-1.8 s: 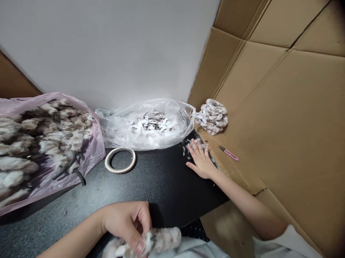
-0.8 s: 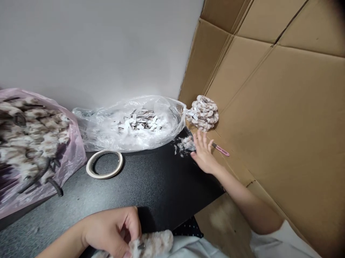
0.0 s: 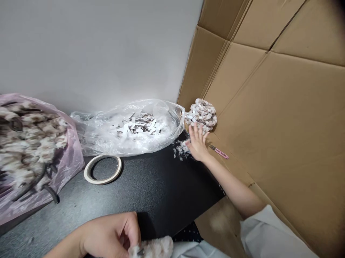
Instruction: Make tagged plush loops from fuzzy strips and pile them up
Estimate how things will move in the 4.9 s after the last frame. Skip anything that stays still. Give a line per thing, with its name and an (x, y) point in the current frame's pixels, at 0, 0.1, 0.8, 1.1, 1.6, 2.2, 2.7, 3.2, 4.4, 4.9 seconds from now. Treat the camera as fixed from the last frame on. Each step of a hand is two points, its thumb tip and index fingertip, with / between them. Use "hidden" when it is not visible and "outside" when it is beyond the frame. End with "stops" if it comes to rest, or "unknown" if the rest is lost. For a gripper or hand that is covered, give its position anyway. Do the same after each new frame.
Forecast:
fuzzy white-brown plush loop: (148, 249) (148, 248) (143, 251) (142, 253) (140, 255) (138, 257) (139, 257) outside (137, 257) (139, 256)
right hand: (184, 139)/(189, 124) (195, 138)/(200, 122) (170, 166)/(170, 149) (171, 165)/(171, 148) (164, 151)/(168, 140) (169, 144)/(171, 136) (175, 145)/(180, 138) (157, 170)/(157, 155) (188, 170)/(183, 156) (193, 172)/(187, 159)

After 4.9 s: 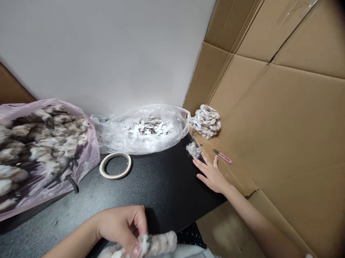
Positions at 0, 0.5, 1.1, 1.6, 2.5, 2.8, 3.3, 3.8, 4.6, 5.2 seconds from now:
fuzzy white-brown plush loop: (147, 245) (149, 237) (135, 196) (138, 194) (136, 192) (134, 186) (137, 192) (139, 194) (140, 192) (138, 199)
left hand: outside (143, 241)/(147, 246) (141, 177)/(146, 185) (146, 181)/(148, 186) (139, 176)/(140, 180) (127, 170)/(126, 178) (138, 173)/(140, 179) (143, 178)/(145, 183) (144, 182)/(143, 179) (143, 185)/(140, 191)
right hand: (197, 174)/(191, 162) (205, 150)/(200, 151) (144, 178)/(138, 171) (154, 158)/(152, 166) (149, 172)/(145, 167) (183, 141)/(178, 140) (146, 171)/(140, 175) (147, 171)/(144, 178) (145, 175)/(143, 177) (143, 174)/(145, 177)

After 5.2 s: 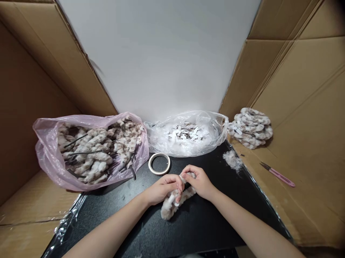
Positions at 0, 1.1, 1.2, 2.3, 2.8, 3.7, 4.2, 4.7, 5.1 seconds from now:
fuzzy white-brown plush loop: (177, 197) (135, 138) (150, 133) (167, 137) (163, 141) (155, 137) (158, 138) (160, 138) (165, 145)
roll of white tape: (160, 163) (159, 159) (165, 151) (174, 143) (165, 147) (158, 145) (160, 146) (162, 146) (167, 152)
strip of white tape: hidden hidden hidden hidden (182, 144) (173, 144) (176, 144) (179, 145) (179, 152)
left hand: (182, 185)/(178, 190) (148, 164)/(152, 150) (158, 158)/(159, 155) (176, 157)/(168, 162) (170, 152)/(155, 162) (163, 150)/(147, 158) unknown
right hand: (181, 174)/(182, 178) (166, 160)/(167, 162) (172, 151)/(169, 155) (183, 147)/(188, 140) (191, 144)/(198, 137) (199, 137)/(198, 131) unknown

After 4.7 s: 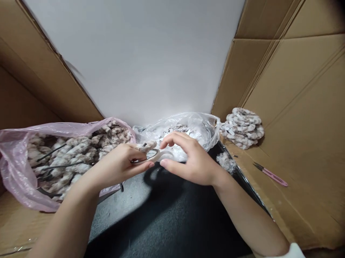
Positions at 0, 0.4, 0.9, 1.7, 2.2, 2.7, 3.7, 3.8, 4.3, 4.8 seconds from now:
fuzzy white-brown plush loop: (147, 147) (152, 153) (148, 147) (115, 127) (144, 167) (160, 150) (163, 167) (165, 167) (168, 165) (159, 158)
roll of white tape: (148, 156) (155, 161) (149, 156) (119, 137) (146, 173) (144, 177) stops
strip of white tape: (166, 154) (169, 160) (175, 177) (186, 195) (180, 151) (183, 161) (178, 141) (180, 140) (184, 135) (182, 163)
left hand: (154, 164)/(139, 172) (160, 168)/(148, 175) (154, 160)/(140, 170) (134, 142)/(115, 149) (157, 180)/(151, 183) (153, 133)/(154, 141) (166, 152)/(164, 150) (166, 154)/(164, 150) (168, 149)/(164, 147) (168, 145)/(159, 144)
right hand: (158, 171)/(160, 160) (160, 173)/(168, 159) (161, 167)/(168, 173) (167, 175)/(171, 183) (175, 145)/(185, 151) (173, 143)/(183, 152) (164, 150)/(177, 140) (166, 149)/(179, 139) (170, 142)/(182, 135) (169, 150)/(180, 163)

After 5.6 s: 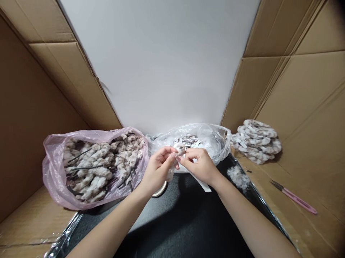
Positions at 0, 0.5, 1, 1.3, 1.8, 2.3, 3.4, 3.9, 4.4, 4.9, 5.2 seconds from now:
fuzzy white-brown plush loop: (177, 159) (180, 154) (197, 175) (200, 178) (194, 172) (193, 172) (182, 174) (181, 188) (185, 162) (192, 170) (192, 169)
strip of white tape: (196, 178) (194, 180) (179, 196) (186, 195) (192, 185) hidden (181, 160) (179, 167) (186, 188) (181, 179) hidden
left hand: (180, 153)/(178, 153) (179, 156)/(179, 157) (189, 180)/(192, 183) (190, 183)/(198, 186) (190, 184)/(198, 184) (189, 180)/(197, 180) (184, 166)/(186, 175) (175, 164)/(179, 179) (183, 174)/(181, 181) (182, 171)/(184, 172) (183, 171)/(186, 170)
right hand: (178, 157)/(191, 170) (174, 161)/(186, 172) (193, 158)/(188, 164) (189, 173)/(185, 176) (188, 172)/(180, 156) (186, 166)/(185, 148) (182, 167)/(181, 158) (186, 172)/(181, 165) (193, 158)/(191, 150) (181, 162)/(184, 164) (183, 163)/(187, 153)

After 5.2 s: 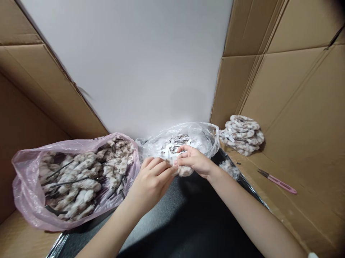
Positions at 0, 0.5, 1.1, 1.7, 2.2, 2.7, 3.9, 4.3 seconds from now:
fuzzy white-brown plush loop: (183, 169) (184, 169) (180, 169) (174, 166) (168, 174) (181, 168) (182, 169) (183, 172)
strip of white tape: hidden hidden hidden (168, 164) (174, 177) (173, 175) hidden hidden
left hand: (174, 172)/(178, 171) (179, 172)/(177, 172) (176, 168)/(173, 168) (173, 163)/(174, 167) (168, 165)/(170, 176) (172, 168)/(178, 165) (172, 170)/(181, 166) (177, 173)/(180, 173)
right hand: (174, 164)/(178, 153) (175, 165)/(180, 153) (173, 161)/(180, 149) (175, 165)/(177, 155) (180, 171)/(175, 159) (173, 155)/(174, 164) (174, 163)/(176, 152) (176, 164)/(179, 149)

